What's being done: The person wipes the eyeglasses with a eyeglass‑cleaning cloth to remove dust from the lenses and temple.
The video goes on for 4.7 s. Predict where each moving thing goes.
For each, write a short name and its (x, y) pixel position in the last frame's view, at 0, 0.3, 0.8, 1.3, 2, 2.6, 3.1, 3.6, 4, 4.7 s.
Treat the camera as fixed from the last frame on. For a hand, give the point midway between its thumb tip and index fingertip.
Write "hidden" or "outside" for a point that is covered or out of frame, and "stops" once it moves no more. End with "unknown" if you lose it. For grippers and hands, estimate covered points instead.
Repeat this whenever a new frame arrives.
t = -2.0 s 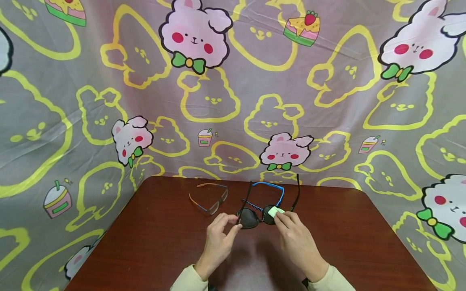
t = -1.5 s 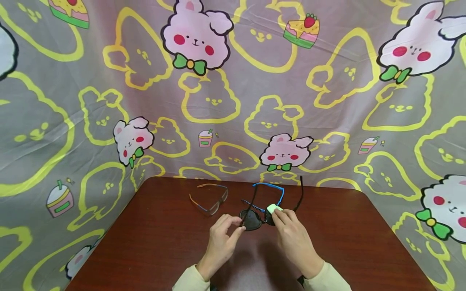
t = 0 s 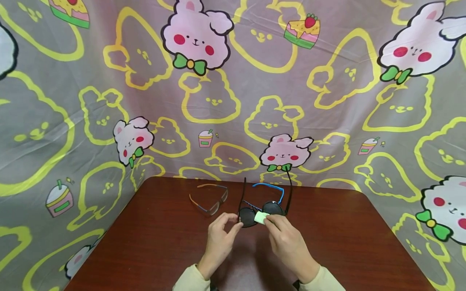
black sunglasses: (260, 211) (262, 212) (264, 214) (264, 218) (267, 221) (269, 220) (267, 220) (264, 219) (263, 218) (254, 216)
light green cleaning cloth: (261, 217) (258, 217) (254, 222) (253, 224) (251, 227) (251, 224) (251, 220) (253, 222) (253, 225) (252, 228)
left hand: (242, 222) (244, 224) (244, 226) (244, 228) (246, 231) (247, 231) (248, 231) (247, 231) (246, 230) (241, 226)
right hand: (268, 225) (263, 225) (260, 229) (258, 231) (255, 234) (256, 229) (256, 227) (257, 227) (258, 230) (258, 232)

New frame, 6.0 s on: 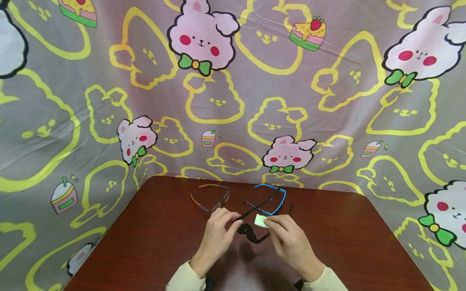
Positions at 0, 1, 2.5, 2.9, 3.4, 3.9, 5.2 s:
black sunglasses: (247, 230) (245, 243) (239, 248) (240, 248) (239, 248) (240, 249) (246, 247)
left hand: (242, 220) (251, 224) (251, 222) (251, 222) (252, 222) (252, 220) (252, 224)

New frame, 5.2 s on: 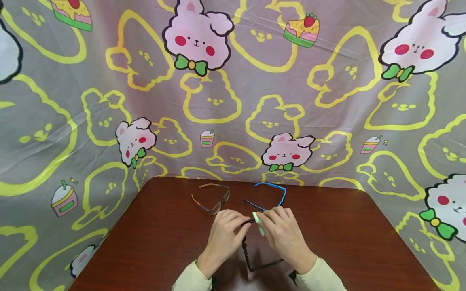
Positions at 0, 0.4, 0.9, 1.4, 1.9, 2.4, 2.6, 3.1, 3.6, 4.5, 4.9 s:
black sunglasses: (245, 245) (245, 242) (244, 242) (244, 242) (242, 242) (238, 243) (238, 244) (235, 244) (232, 245) (197, 236) (181, 229)
light green cleaning cloth: (258, 221) (257, 220) (261, 220) (262, 220) (268, 218) (271, 218) (273, 218) (276, 218) (277, 218) (294, 220) (296, 226)
left hand: (250, 222) (250, 223) (248, 223) (247, 223) (245, 221) (241, 220) (241, 221) (237, 220) (234, 221) (188, 208) (166, 206)
right hand: (257, 219) (257, 219) (261, 218) (262, 218) (267, 215) (270, 213) (272, 213) (274, 213) (275, 213) (292, 215) (293, 219)

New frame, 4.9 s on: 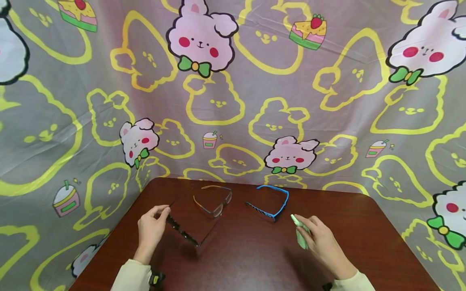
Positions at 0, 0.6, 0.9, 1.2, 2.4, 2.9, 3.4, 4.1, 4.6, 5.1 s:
black sunglasses: (182, 231) (167, 224) (164, 226) (162, 225) (157, 217) (157, 214) stops
light green cleaning cloth: (299, 230) (298, 224) (297, 225) (297, 227) (301, 239) (301, 239) (301, 241) stops
left hand: (167, 208) (147, 206) (143, 210) (141, 210) (137, 212) (137, 210) (149, 198) (207, 209) (212, 214) (212, 218)
right hand: (296, 224) (300, 223) (300, 226) (300, 226) (301, 232) (300, 232) (299, 233) (298, 234) stops

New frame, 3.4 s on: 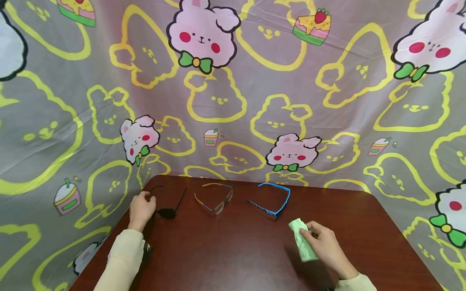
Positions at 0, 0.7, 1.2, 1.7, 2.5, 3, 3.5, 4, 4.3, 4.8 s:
light green cleaning cloth: (303, 239) (302, 241) (302, 241) (301, 241) (299, 242) (299, 242) (299, 239) (297, 231) (294, 228) (291, 227)
clear glasses with orange temples: (223, 202) (223, 202) (223, 202) (222, 203) (224, 205) (229, 202) (245, 206) (258, 214) (261, 216) (262, 216)
left hand: (150, 196) (209, 207) (214, 212) (213, 216) (215, 208) (214, 203) (224, 207) (234, 215) (237, 217) (238, 218)
right hand: (301, 231) (300, 233) (300, 233) (298, 234) (296, 234) (296, 235) (298, 231) (295, 223) (292, 220) (290, 217)

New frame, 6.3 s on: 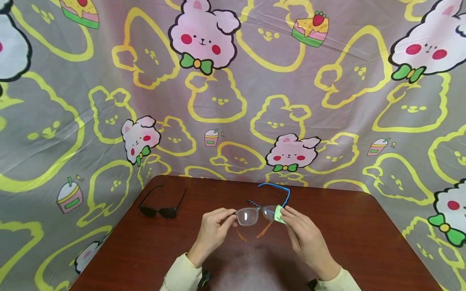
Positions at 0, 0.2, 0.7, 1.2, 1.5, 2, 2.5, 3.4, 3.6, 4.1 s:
light green cleaning cloth: (280, 214) (279, 215) (276, 215) (274, 215) (273, 214) (271, 214) (267, 216) (264, 218) (263, 219) (259, 220)
left hand: (237, 216) (238, 216) (241, 216) (244, 216) (244, 216) (246, 217) (246, 218) (249, 220) stops
right hand: (284, 221) (283, 223) (280, 223) (278, 221) (278, 220) (275, 220) (271, 222) (268, 224) (266, 225) (262, 228)

